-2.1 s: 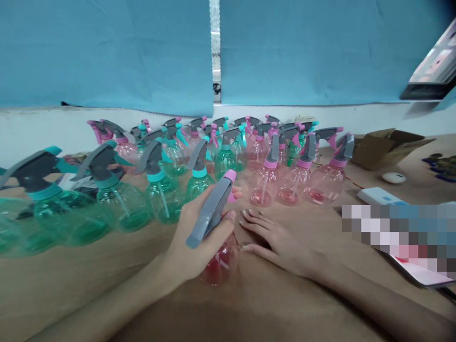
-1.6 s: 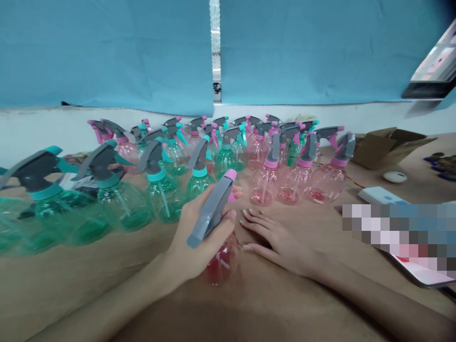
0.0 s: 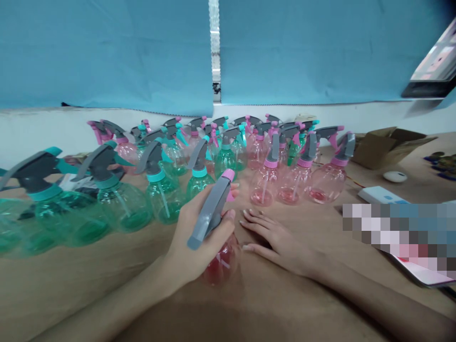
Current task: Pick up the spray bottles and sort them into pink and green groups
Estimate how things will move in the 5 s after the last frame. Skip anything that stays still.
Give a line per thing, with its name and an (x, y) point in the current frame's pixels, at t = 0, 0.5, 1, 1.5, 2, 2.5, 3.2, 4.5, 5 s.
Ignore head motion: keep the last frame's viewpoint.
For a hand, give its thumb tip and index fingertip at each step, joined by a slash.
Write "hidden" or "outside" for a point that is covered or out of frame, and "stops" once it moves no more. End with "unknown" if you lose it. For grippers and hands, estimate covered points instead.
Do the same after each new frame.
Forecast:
left hand: (232, 212)/(237, 191) (232, 212)/(237, 191) (231, 211)/(236, 195) (230, 216)/(234, 213) (230, 209)/(234, 193) (232, 211)/(237, 192) (233, 210)/(236, 194) (232, 219)/(234, 220) (232, 212)/(237, 192)

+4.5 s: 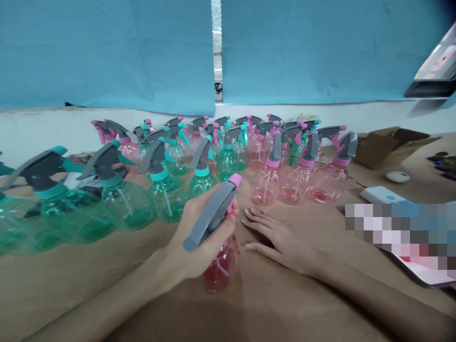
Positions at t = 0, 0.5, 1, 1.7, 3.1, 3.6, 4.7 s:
pink spray bottle with grey trigger head: (219, 242) (221, 237) (222, 237) (238, 216) (237, 178) stops
pink spray bottle with grey trigger head: (269, 176) (269, 176) (269, 176) (269, 176) (269, 176) (269, 172) (261, 234)
left hand: (234, 217)/(237, 218) (235, 211)/(239, 191) (238, 210)/(231, 183) (259, 199)/(246, 166) (229, 229)/(231, 211) (258, 217)/(258, 206) (283, 210)/(267, 180)

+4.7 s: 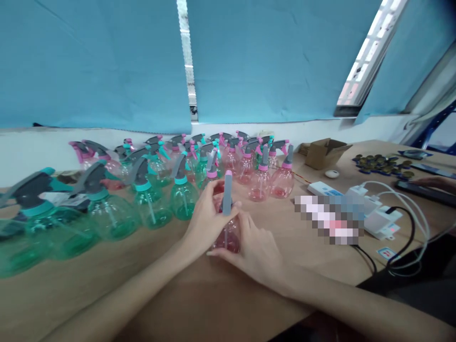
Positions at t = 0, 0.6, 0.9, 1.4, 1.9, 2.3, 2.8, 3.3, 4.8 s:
pink spray bottle with grey trigger head: (227, 221) (180, 235) (182, 229) (181, 224) (184, 224) (184, 225) (184, 227) (184, 226) hidden
left hand: (239, 202)/(229, 183) (190, 213)/(198, 196) (191, 210)/(196, 204) (188, 210)/(182, 214) (191, 209)/(195, 206) (193, 210)/(197, 205) (195, 212)/(196, 204) (194, 215)/(200, 199) unknown
right hand: (211, 251)/(231, 209) (206, 263)/(206, 228) (220, 264)/(214, 232) (219, 262)/(210, 231) (220, 256)/(211, 232) (221, 254)/(212, 232) stops

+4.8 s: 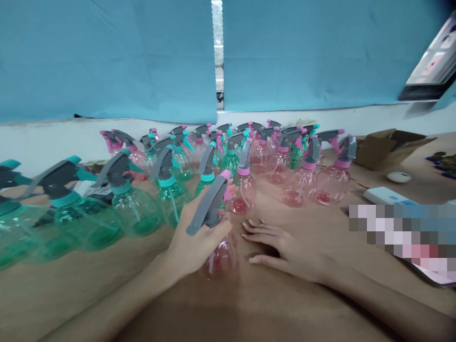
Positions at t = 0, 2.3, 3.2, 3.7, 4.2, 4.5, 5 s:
pink spray bottle with grey trigger head: hidden (216, 235) (218, 236) (262, 227) (294, 208) (288, 193) (273, 177)
right hand: (254, 265)/(242, 235) (253, 262)/(243, 232) (253, 269)/(244, 231) (262, 274)/(261, 218) (285, 230)/(289, 209) (286, 203)/(291, 187) (270, 185)/(280, 175)

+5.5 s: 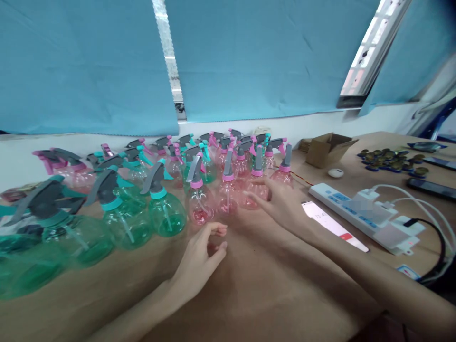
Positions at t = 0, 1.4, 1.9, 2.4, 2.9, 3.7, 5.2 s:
pink spray bottle with grey trigger head: (256, 183) (230, 234) (162, 257) (171, 253) (164, 261) (169, 255) (170, 253)
left hand: (223, 242)/(227, 233) (245, 216)/(240, 200) (162, 230)/(166, 213) (171, 231)/(178, 217) (163, 237)/(157, 243) (169, 231)/(172, 222) (169, 230)/(175, 215)
right hand: (250, 192)/(253, 183) (213, 273)/(233, 227) (158, 298)/(171, 239) (212, 271)/(207, 241) (210, 272)/(207, 240) (212, 270)/(207, 238) (213, 269)/(208, 240)

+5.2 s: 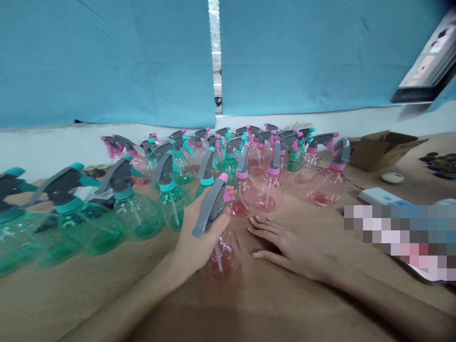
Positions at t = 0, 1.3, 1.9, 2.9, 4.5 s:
left hand: (224, 210)/(228, 197) (226, 210)/(231, 195) (225, 210)/(230, 196) (226, 208)/(225, 207) unknown

